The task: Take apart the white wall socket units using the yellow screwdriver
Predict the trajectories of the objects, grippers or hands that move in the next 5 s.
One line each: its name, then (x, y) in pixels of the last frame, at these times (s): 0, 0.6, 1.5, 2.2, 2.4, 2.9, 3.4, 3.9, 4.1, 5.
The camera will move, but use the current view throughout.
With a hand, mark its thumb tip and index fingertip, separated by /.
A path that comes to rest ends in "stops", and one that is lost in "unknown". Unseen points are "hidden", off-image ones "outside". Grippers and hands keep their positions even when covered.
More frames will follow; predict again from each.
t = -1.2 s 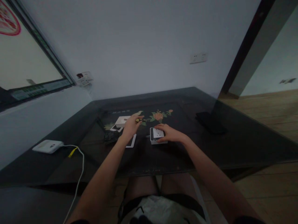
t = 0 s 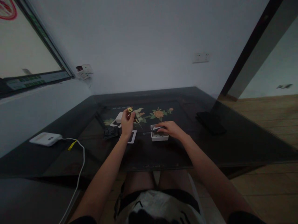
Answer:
yellow and black screwdriver: (135, 118) (147, 133) (147, 138) stops
white socket module with black back: (159, 128) (160, 125) (159, 125) (158, 126) (158, 126) (160, 127) (154, 121) (155, 121) (155, 121) (117, 115)
left hand: (135, 112)/(132, 109) (150, 126)/(149, 124) (156, 126)/(156, 121) (154, 123)/(154, 123) (154, 124)/(154, 122) (155, 125)/(153, 124) (149, 120)/(147, 120) (149, 121)/(148, 120) (149, 120)/(148, 120) (111, 115)/(110, 115)
right hand: (156, 131)/(154, 128) (158, 123)/(155, 122) (162, 117)/(160, 124) (160, 120)/(158, 125) (159, 121)/(156, 124) (162, 117)/(161, 123) (159, 123)/(158, 119) (159, 122)/(158, 118) (160, 122)/(159, 116) (129, 126)/(130, 125)

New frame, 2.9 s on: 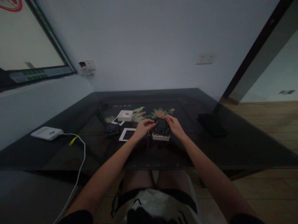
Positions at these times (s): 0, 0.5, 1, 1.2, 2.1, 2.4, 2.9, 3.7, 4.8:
white socket module with black back: (162, 126) (156, 121) (157, 121) (157, 120) (119, 113) (117, 113) (134, 120) (136, 117) (137, 115)
white square socket back box: (161, 136) (161, 136) (161, 136) (161, 136) (161, 136) (161, 136) (161, 136) (161, 136) (130, 126)
left hand: (156, 124)/(155, 123) (151, 119)/(149, 119) (151, 120)/(150, 119) (151, 119)/(150, 118) (113, 112)/(112, 112) (110, 114)/(109, 113) (131, 124)/(133, 121) (136, 129)/(139, 126) (118, 124)/(120, 121)
right hand: (164, 116)/(163, 122) (161, 122)/(160, 119) (162, 122)/(160, 117) (162, 121)/(161, 116) (130, 124)/(131, 124) (122, 123)/(123, 124) (139, 117)/(137, 114) (139, 113)/(141, 113) (132, 134)/(131, 122)

